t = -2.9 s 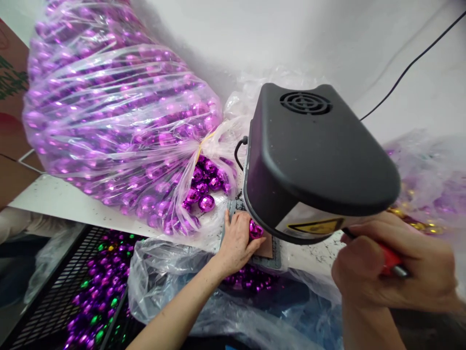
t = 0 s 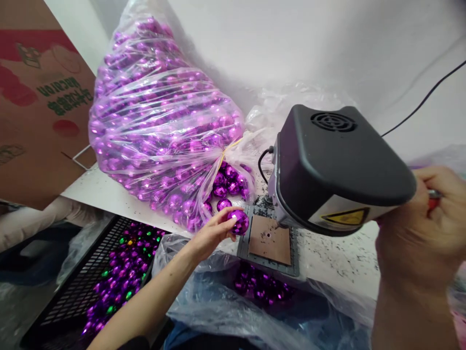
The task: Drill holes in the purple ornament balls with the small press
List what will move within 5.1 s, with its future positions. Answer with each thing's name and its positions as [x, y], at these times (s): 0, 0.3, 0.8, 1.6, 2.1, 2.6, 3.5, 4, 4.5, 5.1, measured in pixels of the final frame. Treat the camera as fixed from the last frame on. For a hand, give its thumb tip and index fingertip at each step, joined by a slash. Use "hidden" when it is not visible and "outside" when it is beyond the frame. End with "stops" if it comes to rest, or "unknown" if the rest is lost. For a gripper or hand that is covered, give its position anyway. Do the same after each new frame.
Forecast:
red-handled drill press lever: [432, 200] [431, 201] [431, 200] [424, 241] [379, 277] [372, 280] [396, 233] [404, 216] [413, 198] [422, 179]
purple ornament ball: [239, 222] [257, 233] [270, 232] [278, 230] [277, 230] [276, 228] [276, 231] [253, 285] hidden hidden
purple ornament ball: [224, 206] [224, 206] [224, 206] [224, 206] [224, 206] [224, 206] [224, 206] [224, 206] [220, 203] [248, 221]
left hand: [238, 218]/[243, 209] [250, 223]/[257, 225] [275, 237]/[270, 220] [280, 240]/[280, 229] [280, 241]/[281, 233] [282, 242]/[282, 230] [280, 241]/[279, 225] [264, 303]/[263, 264] [230, 206]/[224, 200] [246, 214]/[250, 212]
right hand: [391, 173]/[380, 187] [395, 171]/[378, 188] [391, 171]/[377, 190] [392, 218]/[372, 215] [345, 257]/[345, 243] [336, 260]/[343, 264] [394, 219]/[372, 216] unknown

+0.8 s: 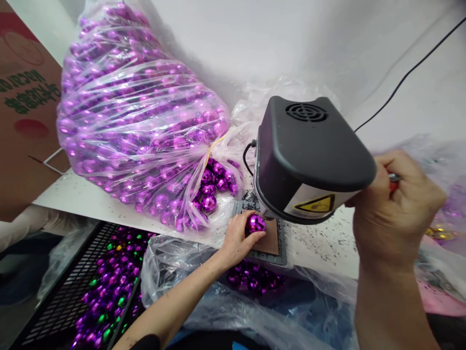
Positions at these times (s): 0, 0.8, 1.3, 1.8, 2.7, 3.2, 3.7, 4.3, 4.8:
red-handled drill press lever: [393, 185] [387, 223] [352, 260] [347, 263] [365, 217] [372, 201] [379, 184] [386, 165] [384, 165]
purple ornament ball: [256, 226] [263, 223] [263, 224] [262, 221] [261, 224] [241, 278] hidden hidden hidden
purple ornament ball: [209, 203] [209, 203] [209, 203] [209, 203] [209, 203] [209, 203] [208, 201] [236, 216] [252, 224]
left hand: [263, 230]/[258, 214] [268, 233]/[268, 222] [268, 234]/[269, 226] [270, 235]/[269, 223] [268, 233]/[266, 219] [254, 294]/[252, 257] [219, 203]/[213, 197] [234, 210]/[238, 208] [258, 228]/[253, 213]
right hand: [359, 160]/[349, 178] [360, 204]/[345, 203] [324, 244]/[323, 231] [316, 248]/[322, 250] [363, 205]/[346, 204] unknown

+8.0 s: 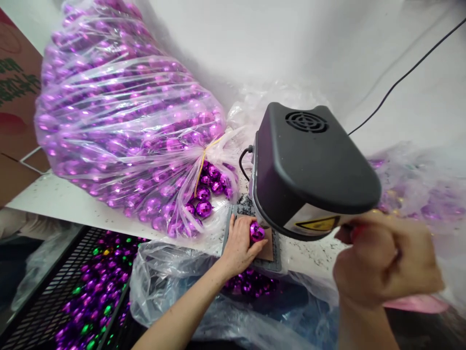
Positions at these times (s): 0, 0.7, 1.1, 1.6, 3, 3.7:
red-handled drill press lever: [358, 232] [371, 199] [379, 180] [382, 180] [383, 179] [370, 252]
purple ornament ball: [256, 231] [243, 292] hidden hidden hidden hidden
purple ornament ball: [203, 209] [203, 209] [203, 207] [232, 228] [255, 233] [256, 233]
left hand: [263, 238]/[260, 222] [256, 316]/[252, 270] [210, 212]/[205, 201] [227, 223]/[233, 215] [263, 239]/[262, 226] [266, 239]/[261, 225]

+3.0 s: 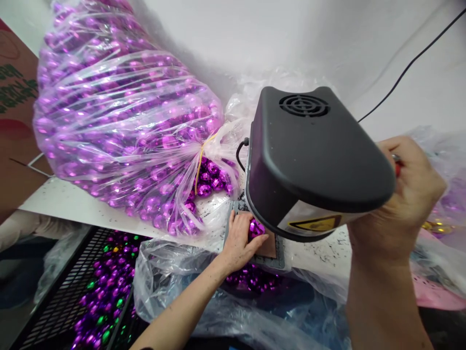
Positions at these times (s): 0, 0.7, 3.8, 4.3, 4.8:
red-handled drill press lever: [397, 167] [380, 252] hidden hidden [395, 165]
left hand: [264, 235]/[263, 222] [267, 235]/[262, 221] [255, 297]/[249, 257] [184, 209]/[169, 198] [222, 206]/[229, 195]
right hand: [366, 146]/[351, 166] [346, 232]/[345, 228] unknown

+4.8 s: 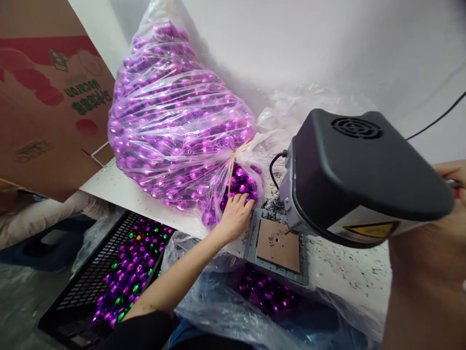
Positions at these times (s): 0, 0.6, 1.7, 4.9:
purple ornament ball: [244, 198] [262, 230] [270, 231] [278, 238]
left hand: [247, 211]/[255, 201] [259, 230]/[263, 215] [275, 239]/[274, 220] [290, 249]/[282, 228]

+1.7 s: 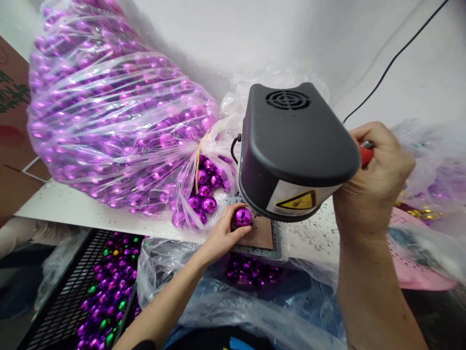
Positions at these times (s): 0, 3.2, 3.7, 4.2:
purple ornament ball: [242, 219] [250, 223] [236, 260] hidden
left hand: [247, 225]/[245, 207] [262, 231]/[253, 213] [248, 277]/[242, 244] [221, 218]/[219, 219]

